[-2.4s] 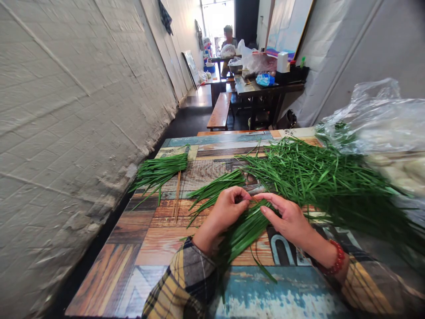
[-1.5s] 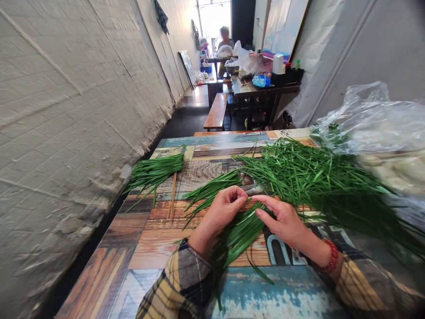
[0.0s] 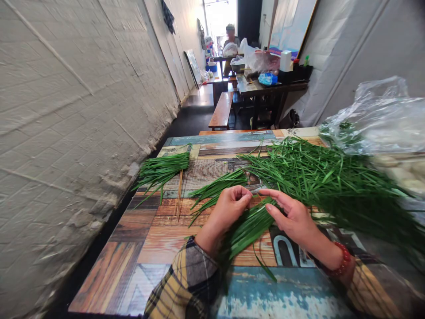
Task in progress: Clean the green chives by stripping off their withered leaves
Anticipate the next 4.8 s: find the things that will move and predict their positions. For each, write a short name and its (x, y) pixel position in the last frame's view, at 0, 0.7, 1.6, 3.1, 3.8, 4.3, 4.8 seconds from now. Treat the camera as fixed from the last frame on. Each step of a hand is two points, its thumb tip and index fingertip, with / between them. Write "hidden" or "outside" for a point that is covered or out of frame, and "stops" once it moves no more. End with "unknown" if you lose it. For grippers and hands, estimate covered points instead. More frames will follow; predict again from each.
bunch of green chives: (249, 229) (249, 231) (250, 230) (248, 230) (239, 237) (250, 256) (256, 258)
left hand: (255, 195)/(253, 201) (257, 196)/(255, 199) (252, 198)/(256, 199) (236, 194)/(238, 197) (238, 200)/(235, 199) (253, 221)/(249, 215) (256, 227)/(250, 228)
right hand: (266, 205)/(259, 194) (264, 209)/(258, 199) (266, 208)/(259, 189) (265, 208)/(259, 197) (250, 213)/(241, 208) (262, 225)/(250, 219) (265, 235)/(253, 230)

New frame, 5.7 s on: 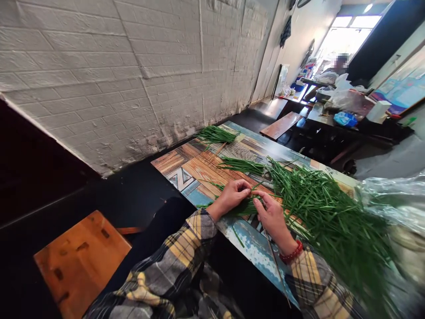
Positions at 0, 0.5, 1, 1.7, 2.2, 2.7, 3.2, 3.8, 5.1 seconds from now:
bunch of green chives: (244, 207) (244, 207) (244, 208) (244, 208) (245, 208) (245, 208) (246, 209) (249, 206) (225, 203)
left hand: (251, 192)/(251, 193) (250, 191)/(251, 191) (250, 191)/(250, 192) (249, 192)/(251, 192) (249, 194)/(253, 193) (248, 192)/(250, 194) (248, 196)/(253, 198) (253, 199)/(252, 204) (249, 188)/(231, 193)
right hand: (255, 199)/(251, 194) (255, 199)/(251, 193) (255, 199)/(251, 194) (254, 200)/(250, 193) (255, 199)/(256, 187) (255, 199)/(253, 191) (255, 199)/(255, 189) (267, 193)/(257, 188) (248, 205)/(242, 206)

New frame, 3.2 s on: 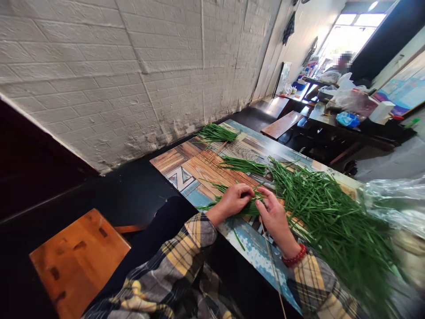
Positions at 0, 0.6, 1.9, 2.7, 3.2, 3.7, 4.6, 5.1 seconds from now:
bunch of green chives: (248, 210) (251, 208) (227, 206) (233, 229) (232, 252) (239, 236) (239, 231) (239, 229)
long thin skewer: (271, 257) (267, 258) hidden (274, 263) (274, 265) (274, 268) (282, 270) (282, 267)
left hand: (250, 197)/(255, 200) (255, 201)/(254, 206) (253, 190)/(233, 194) (260, 220)/(250, 219) (248, 202)/(247, 210) (244, 163)/(247, 158) (233, 199)/(234, 205) (233, 171)/(236, 172)
right hand: (257, 201)/(257, 190) (269, 194)/(259, 189) (250, 206)/(243, 207) (256, 204)/(251, 202) (241, 229)/(238, 232) (245, 218)/(243, 222) (259, 209)/(254, 213) (257, 207)/(252, 213)

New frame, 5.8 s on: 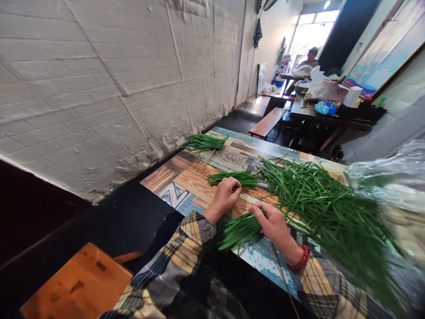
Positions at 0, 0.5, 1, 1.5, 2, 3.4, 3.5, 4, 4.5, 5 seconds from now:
long thin skewer: (279, 263) (272, 257) (279, 255) (280, 256) (281, 256) (280, 258) (280, 258) (281, 258) (281, 261) (281, 262)
left hand: (240, 190)/(241, 192) (245, 195)/(247, 198) (248, 196)/(250, 199) (248, 198)/(251, 201) (249, 198)/(252, 201) (248, 199)/(252, 201) (249, 200)/(252, 201) (249, 199)/(252, 201) (247, 200)/(252, 201) (250, 202)/(253, 205)
right hand: (253, 207)/(251, 213) (252, 204)/(250, 201) (255, 204)/(250, 201) (253, 205)/(249, 202) (253, 205)/(249, 202) (253, 207)/(252, 194) (253, 207)/(252, 194) (253, 208)/(251, 195) (253, 207)/(252, 199) (253, 206)/(254, 202)

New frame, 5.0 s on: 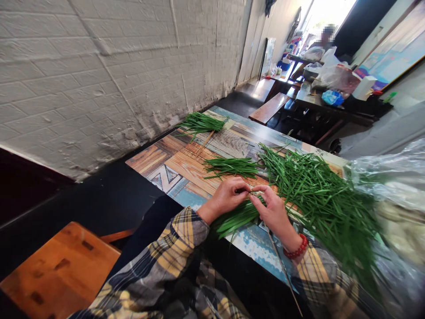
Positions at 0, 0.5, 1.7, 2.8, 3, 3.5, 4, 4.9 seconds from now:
left hand: (249, 192)/(252, 195) (239, 179)/(244, 180) (238, 182)/(242, 182) (242, 184)/(250, 184) (240, 187)/(249, 192) (246, 184)/(245, 190) (249, 192)/(249, 195) (245, 188)/(248, 191)

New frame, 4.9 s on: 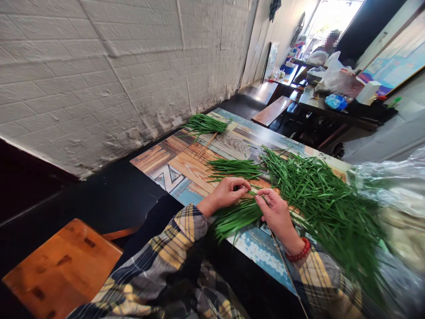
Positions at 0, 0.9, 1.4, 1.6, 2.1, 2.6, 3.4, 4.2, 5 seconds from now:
left hand: (248, 190)/(251, 193) (250, 190)/(249, 194) (251, 192)/(251, 195) (253, 194)/(252, 196) (253, 195)/(254, 196) (254, 196)/(257, 195) (253, 195)/(252, 199) (252, 193)/(254, 197) (234, 177)/(235, 178)

